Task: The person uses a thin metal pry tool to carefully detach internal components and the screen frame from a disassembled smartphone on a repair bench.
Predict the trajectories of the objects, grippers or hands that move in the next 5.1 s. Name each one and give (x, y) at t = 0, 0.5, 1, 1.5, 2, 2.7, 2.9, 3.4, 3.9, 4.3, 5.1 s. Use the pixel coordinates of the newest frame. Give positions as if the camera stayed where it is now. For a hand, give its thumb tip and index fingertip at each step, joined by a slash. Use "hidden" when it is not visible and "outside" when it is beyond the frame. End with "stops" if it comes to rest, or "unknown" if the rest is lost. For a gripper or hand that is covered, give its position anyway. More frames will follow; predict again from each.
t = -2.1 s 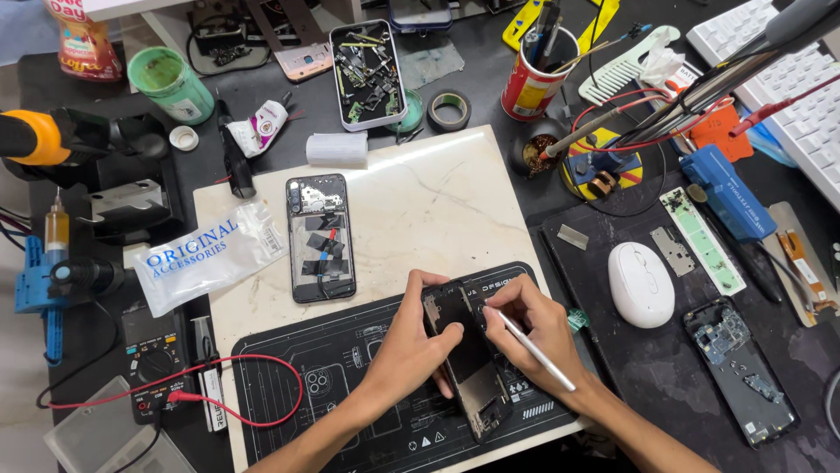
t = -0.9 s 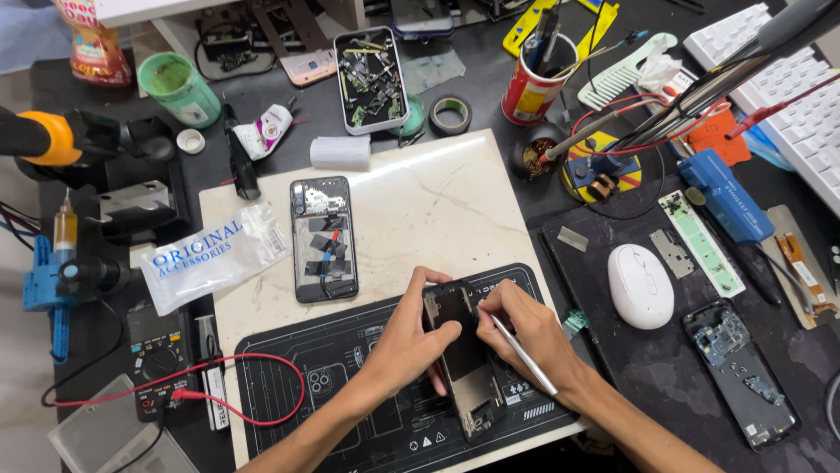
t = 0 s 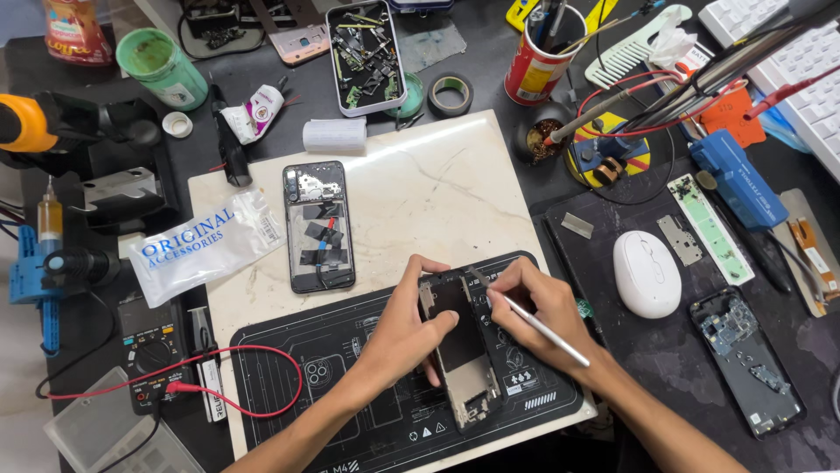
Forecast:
black and silver smartphone frame: (461, 348) (464, 348) (461, 350) (462, 350) (457, 351) (452, 351) (451, 352) (452, 351) (454, 358) (456, 354) (444, 371)
thin metal pry tool: (537, 325) (521, 341) (519, 339) (521, 340) (519, 339) (523, 336) (524, 335) (523, 336) (526, 305) (529, 288) (516, 323)
left hand: (453, 316)/(443, 272) (456, 314)/(445, 272) (454, 315)/(445, 272) (455, 316)/(445, 271) (450, 317)/(450, 273) (447, 318)/(450, 271) (446, 318)/(450, 273) (446, 316)/(450, 273) (454, 323)/(458, 279) (459, 326)/(464, 277) (455, 341)/(468, 293)
right hand: (490, 300)/(498, 293) (481, 309)/(490, 299) (480, 310)/(489, 300) (480, 310)/(493, 300) (481, 313)/(490, 302) (487, 317)/(492, 300) (486, 318)/(492, 302) (485, 314)/(491, 303) (489, 283)/(480, 266) (476, 283)/(478, 276) (489, 317)/(491, 299)

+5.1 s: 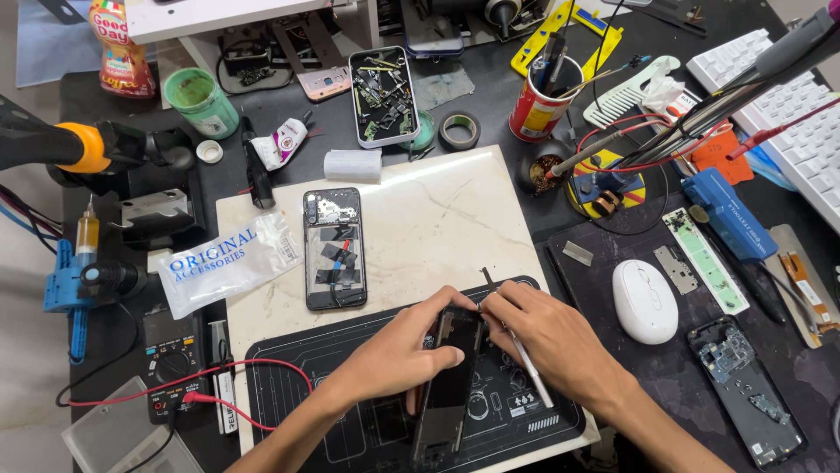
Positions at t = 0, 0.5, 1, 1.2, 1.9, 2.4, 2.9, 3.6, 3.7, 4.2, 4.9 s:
black and silver smartphone frame: (448, 388) (437, 398) (454, 392) (456, 393) (459, 373) (477, 376) (478, 379) (479, 390) (477, 394) (484, 384) (485, 383)
thin metal pry tool: (518, 342) (527, 362) (521, 336) (523, 334) (557, 326) (546, 367) (540, 373) (552, 331) (552, 331) (543, 326) (531, 320)
left hand: (459, 357)/(472, 311) (451, 375)/(471, 332) (463, 354)/(475, 312) (466, 358)/(479, 313) (468, 338)/(476, 293) (476, 343)/(469, 297) (473, 345)/(468, 304) (486, 360)/(493, 315) (487, 361)/(494, 315) (488, 351)/(493, 308) (486, 347)/(488, 304)
right hand: (492, 335)/(494, 318) (491, 353)/(494, 339) (486, 334)/(493, 313) (490, 330)/(496, 311) (516, 285)/(511, 288) (509, 342)/(517, 331) (500, 345)/(508, 336) (509, 320)/(509, 312) (509, 322)/(510, 315) (511, 308)/(514, 301) (508, 306)/(511, 300)

